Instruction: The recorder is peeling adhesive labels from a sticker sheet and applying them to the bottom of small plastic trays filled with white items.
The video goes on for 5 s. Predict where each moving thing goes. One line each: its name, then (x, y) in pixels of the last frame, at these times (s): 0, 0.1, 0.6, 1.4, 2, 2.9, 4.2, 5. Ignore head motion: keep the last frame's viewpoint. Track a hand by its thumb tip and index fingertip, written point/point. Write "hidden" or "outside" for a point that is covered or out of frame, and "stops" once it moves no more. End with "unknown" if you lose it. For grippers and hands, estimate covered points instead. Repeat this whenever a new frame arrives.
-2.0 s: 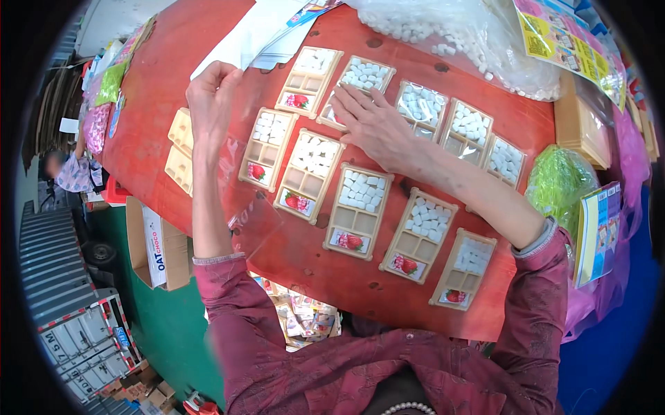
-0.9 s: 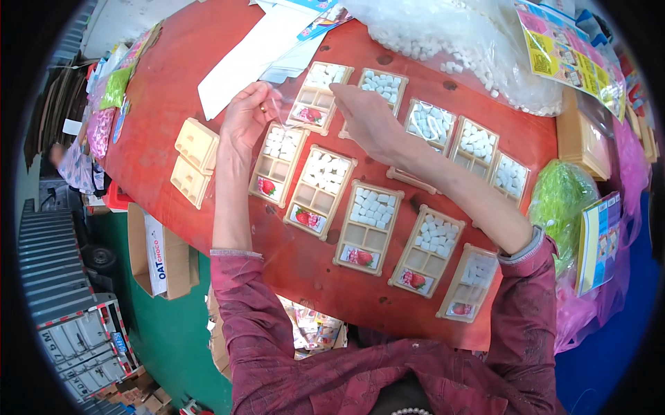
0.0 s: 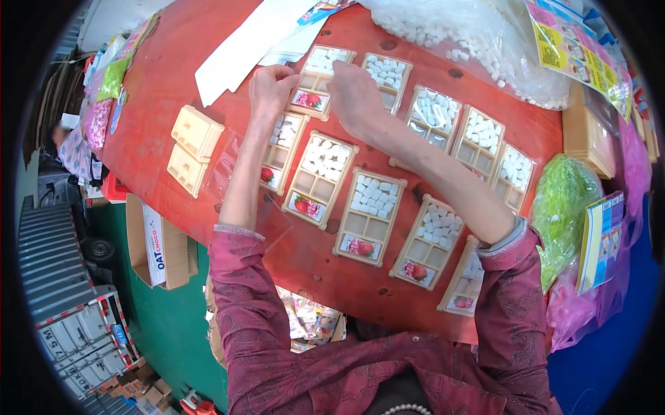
beige tray of white pieces: (370, 217) (370, 217) (370, 217) (370, 217) (370, 217) (371, 215) (381, 224) (381, 224)
clear plastic lid: (268, 226) (268, 226) (268, 226) (268, 226) (251, 232) (424, 119) (316, 161) (322, 159)
left hand: (293, 78)/(291, 78) (294, 79)/(292, 77) (280, 85)/(278, 78) (271, 246)/(242, 208) (251, 244)/(239, 228) (370, 257)/(361, 232) (272, 212)/(273, 195) (349, 192)/(315, 159)
right hand: (329, 87)/(336, 79) (323, 91)/(332, 80) (317, 107)/(319, 78) (324, 184)/(308, 161) (329, 163)/(321, 145) (448, 100)/(447, 112) (341, 140)/(349, 150) (336, 120)/(341, 119)

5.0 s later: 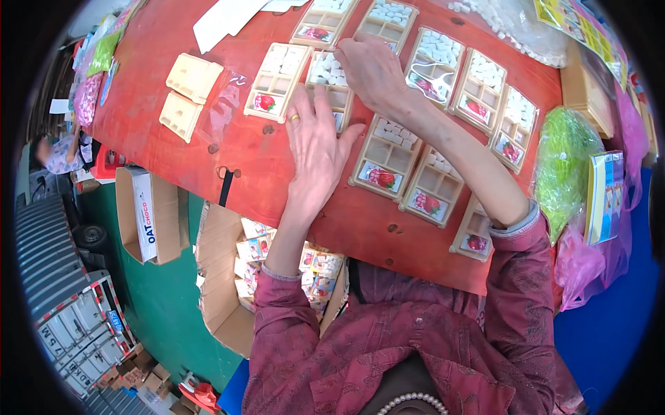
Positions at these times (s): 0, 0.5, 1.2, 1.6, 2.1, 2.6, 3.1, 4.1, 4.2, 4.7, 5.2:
beige tray of white pieces: (277, 81) (277, 81) (277, 81) (277, 81) (277, 81) (277, 81) (277, 81) (278, 109) (276, 107) (275, 108) (268, 99)
beige tray of white pieces: (325, 95) (325, 95) (334, 116) (329, 123) stops
clear plastic lid: (325, 93) (329, 97) (334, 116) (328, 123) stops
clear plastic lid: (226, 105) (226, 105) (226, 105) (226, 105) (226, 105) (214, 95) (245, 104) (279, 109) (276, 107) (275, 108) (269, 99)
left hand: (355, 123)/(321, 86) (344, 129)/(315, 95) (337, 142)/(315, 105) (288, 98)/(281, 75) (258, 124)/(253, 105) (208, 122)/(210, 119) (233, 106)/(237, 109) (293, 129)/(263, 90) (286, 125)/(258, 90) (288, 134)/(248, 95) (291, 121)/(271, 90)
right hand: (342, 53)/(347, 54) (347, 61)/(349, 56) (335, 121)/(312, 91) (334, 122)/(311, 94) (342, 123)/(317, 97) (344, 126)/(321, 98) (338, 127)/(318, 99) (338, 127)/(319, 98) unknown

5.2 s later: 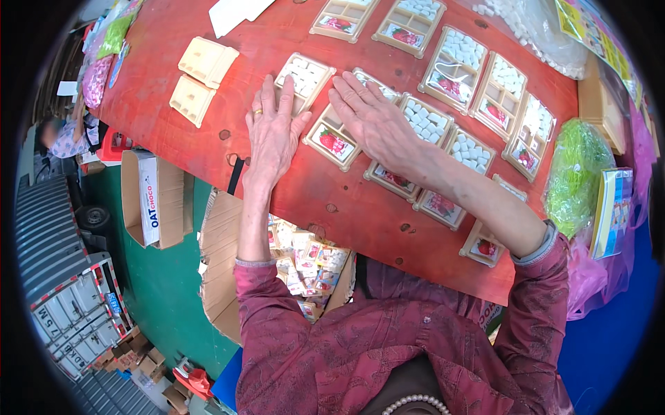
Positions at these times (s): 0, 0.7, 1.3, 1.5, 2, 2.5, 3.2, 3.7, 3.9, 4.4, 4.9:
beige tray of white pieces: (494, 224) (494, 224) (494, 224) (494, 224) (494, 224) (494, 224) (485, 215) (468, 201) (464, 201) (470, 206) (470, 206)
beige tray of white pieces: (349, 120) (334, 114) (334, 111) (338, 103) stops
beige tray of white pieces: (408, 147) (408, 147) (408, 147) (408, 147) (408, 147) (408, 147) (408, 147) (379, 129) (374, 123) (376, 116) (396, 127)
beige tray of white pieces: (454, 177) (454, 177) (454, 177) (454, 177) (454, 177) (454, 177) (454, 177) (434, 163) (431, 160) (444, 162) (444, 162)
clear plastic lid: (349, 120) (333, 114) (331, 111) (333, 102) (333, 102) (333, 102) (333, 102) hidden hidden hidden hidden
left hand: (307, 112)/(288, 79) (302, 105)/(272, 77) (307, 106)/(285, 79) (306, 107)/(283, 80) (303, 110)/(280, 82) (303, 101)/(280, 75) (303, 99)/(279, 73) (402, 163)/(413, 118) (394, 154)/(408, 111) (395, 144)/(403, 100) (456, 205)/(485, 180)

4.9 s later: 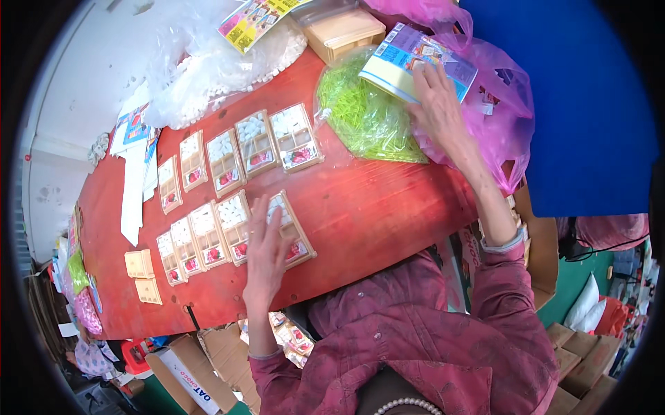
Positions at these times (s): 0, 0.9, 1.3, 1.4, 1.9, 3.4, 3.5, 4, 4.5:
blue and purple sticker sheet: (418, 66) (412, 64) (356, 172) (350, 176) (366, 199) (399, 198) (398, 198) (382, 176) (371, 97)
blue label strip: hidden hidden (355, 185) (350, 187) (353, 188) (382, 213) (381, 213) (426, 177) (552, 158)
left hand: (284, 236)/(278, 206) (362, 217)/(354, 183) (318, 187)/(313, 170) (309, 192)/(312, 181) (344, 206)/(350, 190) (370, 216)/(375, 213) (370, 215)/(373, 211) (337, 207)/(344, 202) (325, 108)/(331, 109)
right hand: (415, 101)/(414, 68) (471, 113)/(464, 87) (372, 235)/(357, 208) (363, 240)/(353, 213) (357, 203)/(360, 175) (379, 209)/(377, 204) (379, 209)/(375, 203) (452, 171)/(445, 165) (589, 189)/(587, 169)

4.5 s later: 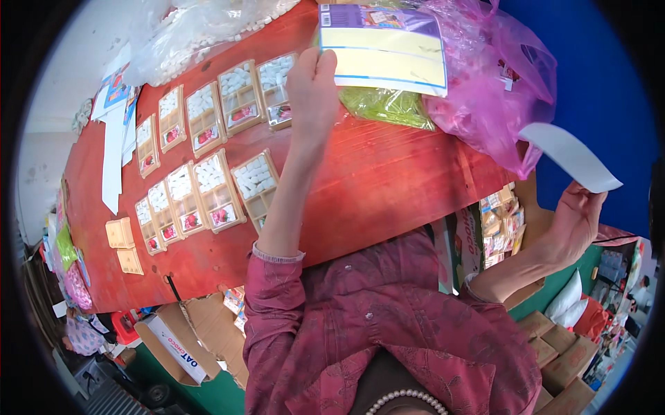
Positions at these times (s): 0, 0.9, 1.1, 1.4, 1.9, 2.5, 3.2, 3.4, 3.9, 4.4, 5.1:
beige tray of white pieces: (259, 191) (294, 188) (306, 183) (302, 186) (302, 186) (302, 186) (302, 186) (302, 186) (300, 200) (293, 252) (291, 260)
blue and purple sticker sheet: (381, 50) (385, 74) stops
blue label strip: (570, 155) (424, 216) (438, 207) (357, 201) (332, 211) (302, 205) (306, 194) (307, 194) (307, 209) (302, 263) (304, 265)
left hand: (326, 56)/(333, 57) (313, 202)/(291, 178) (314, 205)/(294, 178) (383, 267)/(359, 203) (309, 226)/(309, 209) (267, 216)/(261, 215) (276, 203)/(272, 202) (278, 204)/(274, 203) (281, 220)/(274, 219) (287, 279)/(281, 282) (299, 283)/(290, 267)
right hand: (603, 197)/(604, 177) (475, 160)/(460, 168) (484, 164)/(470, 171) (364, 225)/(358, 216) (360, 197)/(368, 166) (336, 192)/(343, 188) (335, 178)/(346, 177) (332, 177)/(345, 176) (332, 187)/(344, 184) (314, 238)/(326, 230) (307, 240)/(315, 224)

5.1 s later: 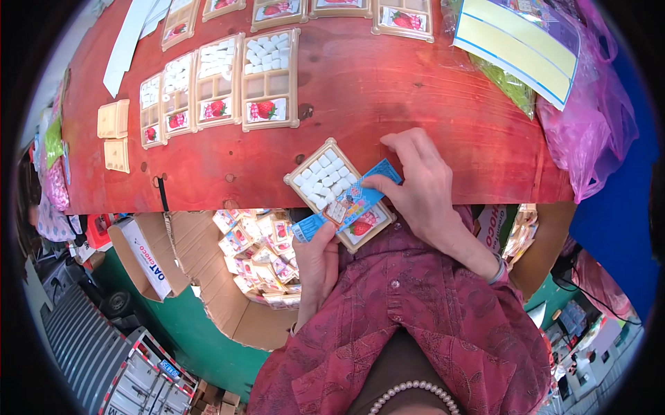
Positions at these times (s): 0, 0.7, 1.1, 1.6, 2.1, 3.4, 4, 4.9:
beige tray of white pieces: (339, 195) (405, 213) (454, 268) (459, 271) (460, 267) (296, 209) hidden hidden
blue and purple sticker sheet: (516, 48) (516, 48) (516, 48) (516, 48) (516, 48) (516, 48) (516, 48) (494, 29)
blue label strip: (347, 204) (336, 243) (425, 243) (425, 250) (431, 245) (312, 222) hidden hidden
left hand: (330, 223)/(320, 201) (368, 246)/(358, 224) (400, 264)/(404, 244) (426, 244)/(428, 229) (437, 236)/(436, 214) (291, 216)/(279, 192) (261, 282)/(256, 276) (352, 155)/(352, 135)
right hand: (368, 175)/(385, 160) (403, 215)/(395, 201) (459, 248)/(443, 242) (465, 252)/(448, 243) (461, 246)/(444, 229) (385, 200)/(378, 183) (463, 138)/(460, 125) (547, 50)/(568, 52)

